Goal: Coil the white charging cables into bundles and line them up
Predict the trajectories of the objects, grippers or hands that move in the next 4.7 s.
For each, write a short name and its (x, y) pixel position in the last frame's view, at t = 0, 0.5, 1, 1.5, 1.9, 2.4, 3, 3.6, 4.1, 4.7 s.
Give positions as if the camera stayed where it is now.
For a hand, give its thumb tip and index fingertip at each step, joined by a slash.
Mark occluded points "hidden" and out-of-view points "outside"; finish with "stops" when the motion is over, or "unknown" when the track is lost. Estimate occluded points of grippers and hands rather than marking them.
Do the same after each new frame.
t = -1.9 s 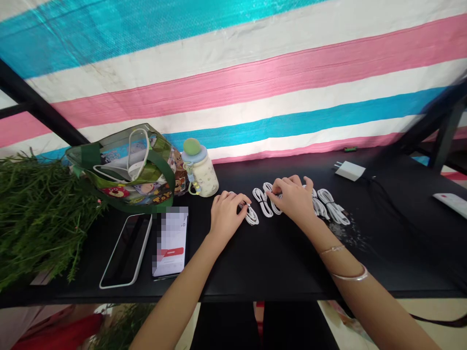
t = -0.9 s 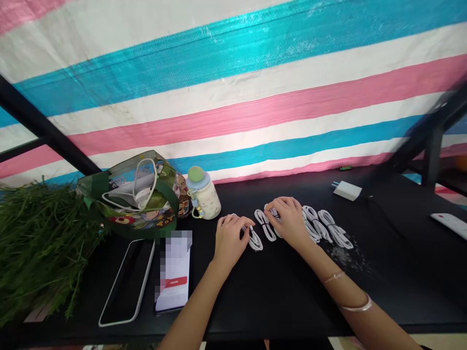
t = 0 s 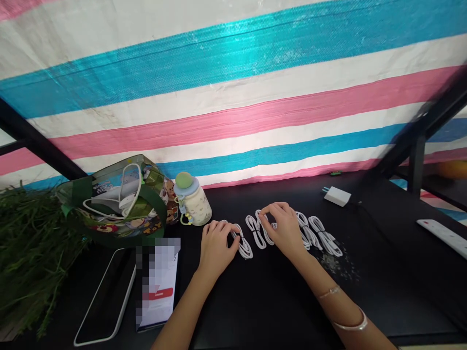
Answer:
white charging cable: (244, 246) (245, 245) (246, 240) (244, 231) (245, 226) (246, 228) stops
left hand: (233, 235)/(238, 235) (234, 233)/(236, 237) (235, 231)/(238, 235) (235, 227)/(238, 230) (233, 227)/(236, 231) (240, 229)/(238, 238) (247, 236)/(242, 245) (248, 236)/(245, 238) (242, 231)/(240, 241) (244, 236)/(242, 243)
right hand: (261, 212)/(259, 219) (259, 214)/(259, 221) (246, 228)/(243, 231) (246, 229)/(240, 228) (248, 225)/(243, 225) (249, 226)/(245, 228) (252, 227)/(245, 229) (251, 226)/(244, 228) (248, 229)/(245, 231) (248, 227)/(249, 232)

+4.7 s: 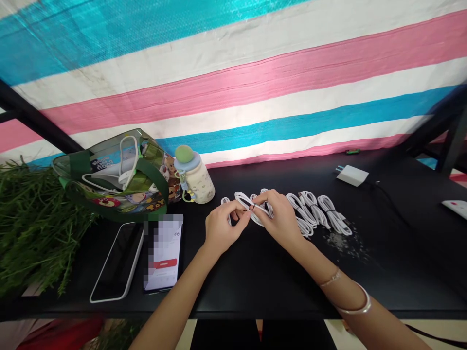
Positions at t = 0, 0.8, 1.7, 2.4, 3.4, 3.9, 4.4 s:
white charging cable: (250, 207) (250, 209) (240, 207) (238, 206) (230, 202) (240, 204) (245, 207)
black twist tie: (251, 206) (255, 202) (254, 201) (256, 199) (242, 214) hidden hidden
left hand: (247, 212)/(245, 219) (242, 207)/(244, 215) (241, 207)/(245, 209) (248, 204)/(251, 202) (237, 201)/(242, 195) (236, 206)/(242, 202) (238, 210)/(243, 200)
right hand: (251, 202)/(252, 208) (253, 202)/(258, 206) (253, 198)/(254, 206) (261, 196)/(257, 201) (243, 218)/(241, 222) (250, 203)/(241, 210) (246, 206)/(250, 213)

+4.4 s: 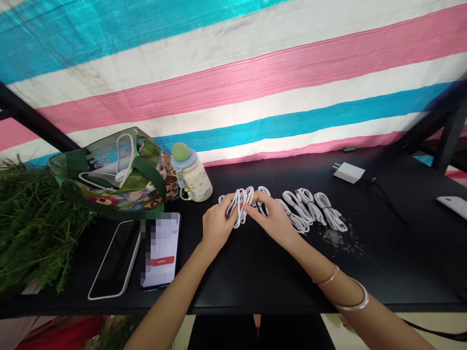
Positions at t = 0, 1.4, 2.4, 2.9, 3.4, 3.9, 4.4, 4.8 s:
white charging cable: (241, 204) (241, 206) (240, 207) (250, 198) (262, 191) (279, 188) (284, 189) (274, 200)
left hand: (234, 207)/(240, 197) (234, 203)/(239, 200) (233, 195)/(233, 198) (224, 192)/(222, 195) (222, 197)/(217, 195) (222, 202)/(213, 203) (210, 199)/(198, 204) (231, 254)/(235, 267)
right hand: (241, 204)/(245, 210) (241, 209)/(241, 213) (244, 204)/(250, 211) (262, 185)/(268, 202) (280, 175)/(287, 193) (298, 170)/(304, 190) (309, 169)/(314, 182) (289, 169)/(287, 178)

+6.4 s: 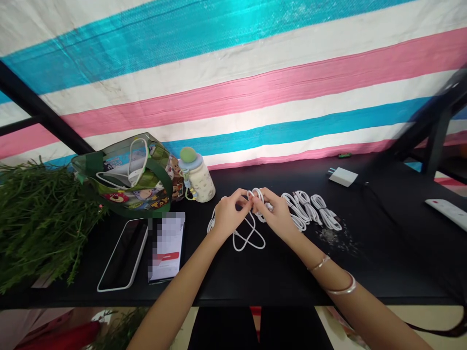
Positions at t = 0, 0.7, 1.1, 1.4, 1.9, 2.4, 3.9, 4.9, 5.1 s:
left hand: (248, 201)/(251, 199) (247, 201)/(248, 201) (252, 201)/(252, 201) (259, 211)/(257, 198) (255, 205)/(256, 198) (254, 203)/(257, 196) (250, 198)/(257, 196) stops
right hand: (250, 197)/(252, 205) (255, 191)/(251, 201) (264, 187)/(257, 201) (268, 185)/(260, 194) (269, 184)/(260, 194) (268, 190)/(259, 202) (266, 188)/(255, 195) (262, 196)/(257, 195) (262, 196)/(261, 191)

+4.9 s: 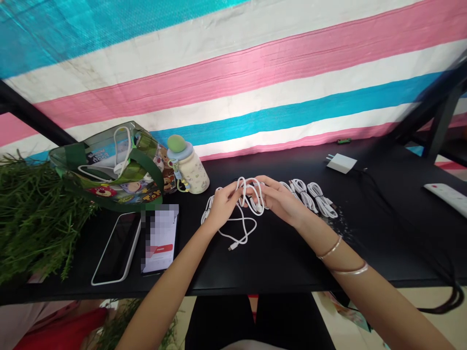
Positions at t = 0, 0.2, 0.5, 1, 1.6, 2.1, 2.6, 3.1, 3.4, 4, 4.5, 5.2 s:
left hand: (244, 187)/(252, 183) (245, 188)/(251, 184) (251, 192)/(256, 187) (252, 195)/(256, 196) (244, 193)/(251, 200) (244, 195)/(247, 196) (244, 197)/(248, 198) (249, 198)/(251, 190) (249, 198)/(253, 192) (245, 197)/(252, 185) (246, 197)/(253, 186) (260, 212)/(260, 186)
right hand: (254, 186)/(250, 185) (255, 186)/(254, 181) (257, 183)/(258, 178) (257, 182)/(262, 178) (254, 186)/(256, 182) (251, 188)/(251, 185) (251, 190)/(253, 185) (259, 183)/(260, 178) (260, 182)/(260, 177) (257, 181)/(258, 175) (258, 177)/(254, 182) (262, 175)/(263, 181)

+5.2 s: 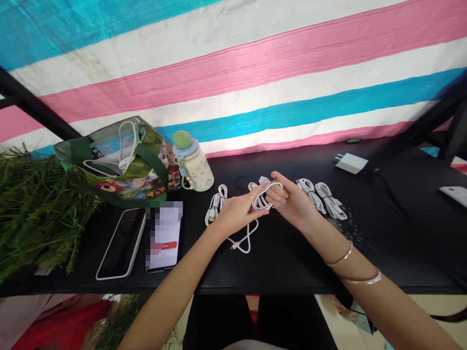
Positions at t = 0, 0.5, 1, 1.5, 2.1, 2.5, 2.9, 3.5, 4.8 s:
white charging cable: (263, 201) (265, 202) (264, 202) (264, 203) (264, 204) (270, 210) (269, 210) (257, 201) (256, 198)
left hand: (266, 211)/(266, 185) (267, 209)/(264, 188) (264, 208)/(261, 187) (266, 209)/(262, 188) (266, 209)/(266, 182) (253, 210)/(271, 210) (263, 203)/(267, 209) (264, 198)/(270, 200) (267, 207)/(259, 180)
right hand: (271, 173)/(271, 180) (269, 175)/(267, 179) (270, 173)/(261, 178) (270, 173)/(260, 175) (277, 166)/(273, 172) (286, 160)/(289, 169) (286, 159)/(287, 170) (275, 166)/(276, 173) (260, 186)/(259, 178)

